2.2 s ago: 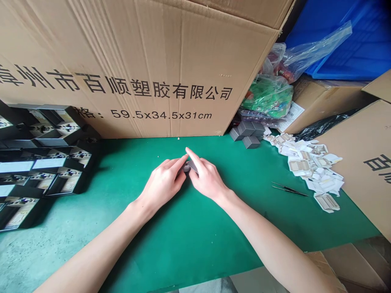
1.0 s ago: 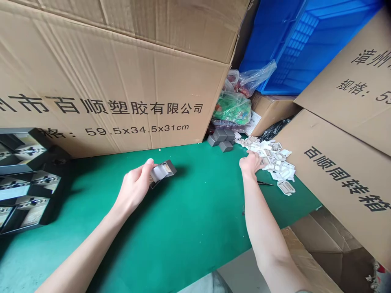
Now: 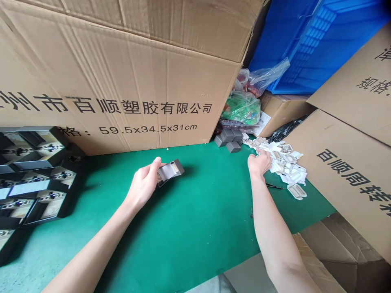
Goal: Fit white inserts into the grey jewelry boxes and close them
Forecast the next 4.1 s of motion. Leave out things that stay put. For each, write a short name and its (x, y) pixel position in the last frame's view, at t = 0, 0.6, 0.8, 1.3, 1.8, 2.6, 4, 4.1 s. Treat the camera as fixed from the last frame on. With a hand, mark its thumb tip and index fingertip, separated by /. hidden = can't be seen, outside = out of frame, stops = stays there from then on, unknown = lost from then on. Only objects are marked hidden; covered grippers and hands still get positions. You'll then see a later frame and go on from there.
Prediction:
grey hinged jewelry box: (169, 172) (161, 163) (163, 162) (163, 160) (164, 160) (174, 162) (174, 166) (174, 166)
white ring cushion insert: hidden (182, 175) (181, 179) (176, 178) (177, 168) (174, 170) (178, 172) (178, 171)
left hand: (161, 161)/(167, 167) (156, 160)/(159, 161) (159, 161)/(160, 160) (164, 162)/(163, 159) (164, 161)/(162, 157) (169, 165)/(171, 161) (176, 174)/(168, 172) (175, 174)/(167, 172)
right hand: (255, 158)/(255, 150) (187, 171)/(179, 165) (188, 171)/(181, 163) (184, 183)/(176, 181) (186, 173)/(178, 169) (183, 175)/(175, 171) (183, 176)/(179, 169) (182, 176)/(180, 171)

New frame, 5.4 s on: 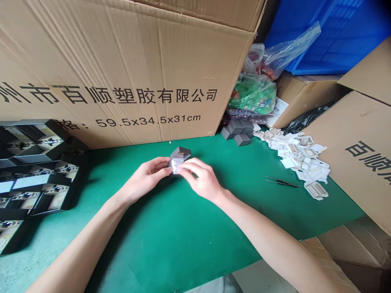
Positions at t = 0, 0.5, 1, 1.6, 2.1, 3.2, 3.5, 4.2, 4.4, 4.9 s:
left hand: (175, 169)/(176, 162) (175, 167)/(177, 161) (175, 168)/(174, 162) (176, 169)/(176, 164) (174, 169)/(175, 160) (172, 168)/(172, 156) (167, 160)/(170, 155) (180, 174)/(173, 161) stops
right hand: (182, 171)/(176, 171) (182, 172)/(177, 172) (182, 173)/(174, 167) (181, 173)/(176, 169) (182, 172)/(176, 170) (184, 170)/(176, 169) (184, 169)/(178, 167) (183, 165)/(184, 169) (183, 166)/(185, 169) (183, 168)/(187, 168)

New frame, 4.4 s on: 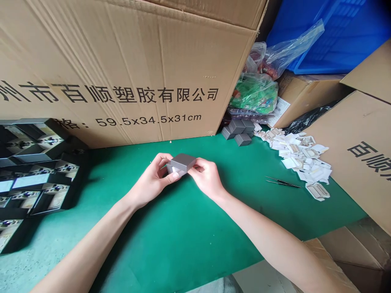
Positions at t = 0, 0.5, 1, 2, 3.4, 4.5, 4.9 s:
grey hinged jewelry box: (181, 165) (182, 166) (180, 165) (179, 156) (180, 167) stops
white ring cushion insert: (178, 172) (179, 172) (180, 172) (180, 163) (181, 175) (181, 171) (180, 169)
left hand: (180, 174)/(173, 163) (181, 174)/(175, 162) (178, 172)/(184, 162) (181, 171)/(179, 152) (180, 168)/(182, 164) (182, 171)/(183, 160) (180, 169)/(183, 159)
right hand: (183, 166)/(185, 169) (184, 168)/(188, 168) (183, 166)/(187, 166) (181, 165)/(182, 156) (182, 168)/(181, 168) (183, 167)/(177, 162) (183, 165)/(176, 161)

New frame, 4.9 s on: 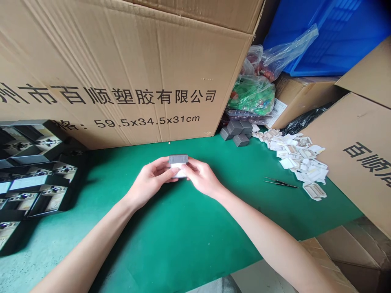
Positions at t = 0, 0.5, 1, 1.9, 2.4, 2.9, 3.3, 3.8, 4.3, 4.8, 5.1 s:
left hand: (179, 170)/(181, 160) (179, 169)/(180, 168) (180, 170)/(177, 170) (179, 168)/(182, 164) (179, 168)/(182, 165) (177, 167)/(179, 163) (177, 166)/(179, 164) stops
right hand: (182, 165)/(175, 162) (182, 167)/(175, 164) (181, 168)/(174, 166) (181, 166)/(179, 172) (181, 166)/(178, 171) (194, 156)/(190, 152) (263, 139)/(260, 134) (265, 152)/(273, 145) (259, 146)/(269, 140) (259, 147)/(260, 145) (261, 148)/(265, 141)

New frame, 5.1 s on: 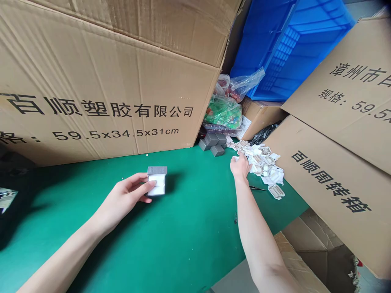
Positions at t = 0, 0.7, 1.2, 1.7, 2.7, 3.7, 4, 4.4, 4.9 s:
grey hinged jewelry box: (156, 179) (156, 179) (157, 180) (157, 180) (157, 180) (142, 174) (141, 174) (145, 176) (146, 179)
white ring cushion insert: (156, 186) (156, 186) (157, 186) (157, 187) (157, 187) (144, 180) (143, 180) (147, 183) (146, 184)
white lid liner insert: hidden hidden hidden hidden (254, 157) (161, 170) (161, 168) (164, 167) (157, 171)
left hand: (157, 183)/(157, 182) (157, 181)/(158, 180) (157, 182)/(157, 181) (156, 182)/(156, 181) (158, 183)/(158, 181) (146, 179)/(143, 178) (145, 180)/(144, 175) (145, 183)/(145, 171) (145, 178)/(145, 172)
right hand: (235, 158)/(238, 153) (241, 155)/(239, 156) (242, 152)/(241, 148) (247, 157)/(245, 151) (249, 152)/(250, 154) (166, 167)/(163, 163) (167, 166)/(164, 163) (163, 169)/(166, 162) (163, 172)/(159, 166)

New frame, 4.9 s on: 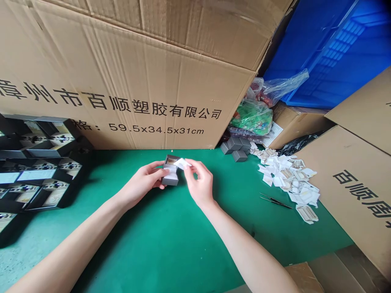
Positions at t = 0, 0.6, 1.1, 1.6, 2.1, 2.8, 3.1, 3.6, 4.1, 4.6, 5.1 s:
grey hinged jewelry box: (171, 170) (173, 173) (175, 174) (176, 176) (175, 174) (174, 173) (175, 173) (174, 173) (177, 178) stops
white ring cushion insert: (170, 175) (172, 179) (173, 180) (175, 184) (173, 181) (173, 180) (173, 180) (173, 180) (176, 186) stops
white lid liner insert: (181, 164) (173, 172) (173, 173) (175, 173) (173, 173) (174, 170) (174, 170) (174, 170) (177, 173) stops
left hand: (171, 169)/(170, 164) (174, 171)/(174, 165) (175, 173)/(176, 168) (177, 177)/(176, 168) (177, 176)/(176, 168) (177, 174)/(177, 166) (176, 173)/(176, 164) (176, 173)/(177, 164) (180, 179)/(179, 171) (179, 179)/(182, 170) (178, 178)/(180, 167)
right hand: (187, 167)/(184, 160) (180, 173)/(172, 169) (182, 171)/(175, 169) (184, 172)/(176, 169) (181, 174)/(173, 173) (181, 174)/(179, 162) (179, 174)/(182, 156) (179, 174)/(182, 157) (184, 170)/(181, 160) (182, 170)/(178, 162) (183, 169)/(181, 163)

